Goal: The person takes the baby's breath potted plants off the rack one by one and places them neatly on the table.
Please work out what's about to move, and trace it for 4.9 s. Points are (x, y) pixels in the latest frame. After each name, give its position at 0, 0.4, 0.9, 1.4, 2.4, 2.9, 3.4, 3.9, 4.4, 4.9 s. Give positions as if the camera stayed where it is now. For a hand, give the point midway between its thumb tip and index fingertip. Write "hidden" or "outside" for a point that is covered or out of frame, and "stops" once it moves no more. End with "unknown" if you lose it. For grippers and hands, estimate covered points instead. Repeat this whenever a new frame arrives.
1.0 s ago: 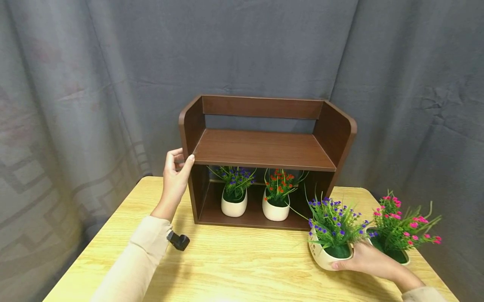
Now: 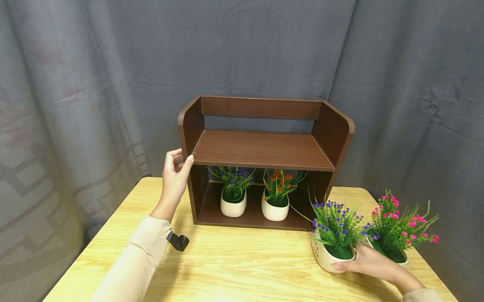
right hand: (344, 253) (344, 251) (352, 262) (353, 241) (357, 202) (353, 188) (353, 176) (344, 167) (339, 158) (339, 158)

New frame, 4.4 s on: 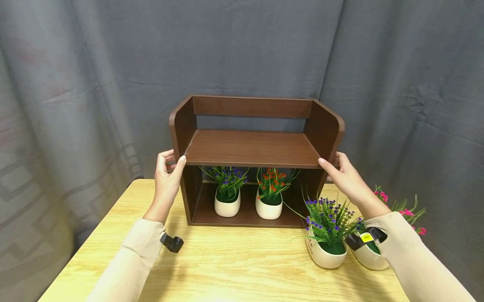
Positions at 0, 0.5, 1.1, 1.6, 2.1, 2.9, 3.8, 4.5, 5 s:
left hand: (180, 155) (180, 155) (180, 154) (180, 154) (179, 161) (220, 189) (252, 216) (261, 207) (266, 199)

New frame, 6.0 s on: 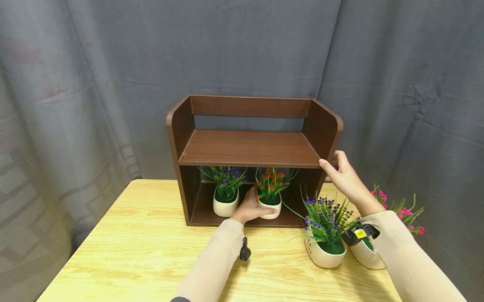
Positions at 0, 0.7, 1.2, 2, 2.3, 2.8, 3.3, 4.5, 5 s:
orange baby's breath in white pot: (269, 196) (270, 196) (269, 197) (269, 201) (269, 205) (266, 211) (267, 223) (268, 235) (269, 236)
left hand: (269, 197) (271, 197) (271, 198) (270, 202) (270, 206) (268, 214) (269, 225) (269, 237) (270, 237)

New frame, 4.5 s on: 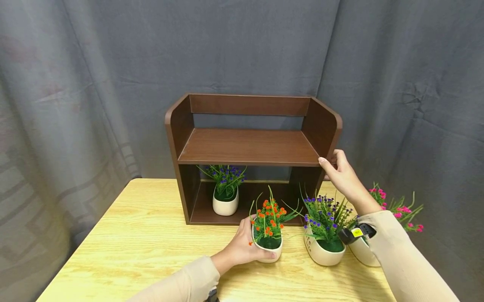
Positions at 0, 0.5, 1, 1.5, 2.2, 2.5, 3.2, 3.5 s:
left hand: (269, 236) (269, 235) (263, 233) (247, 222) (224, 202) (221, 199) (223, 195) unknown

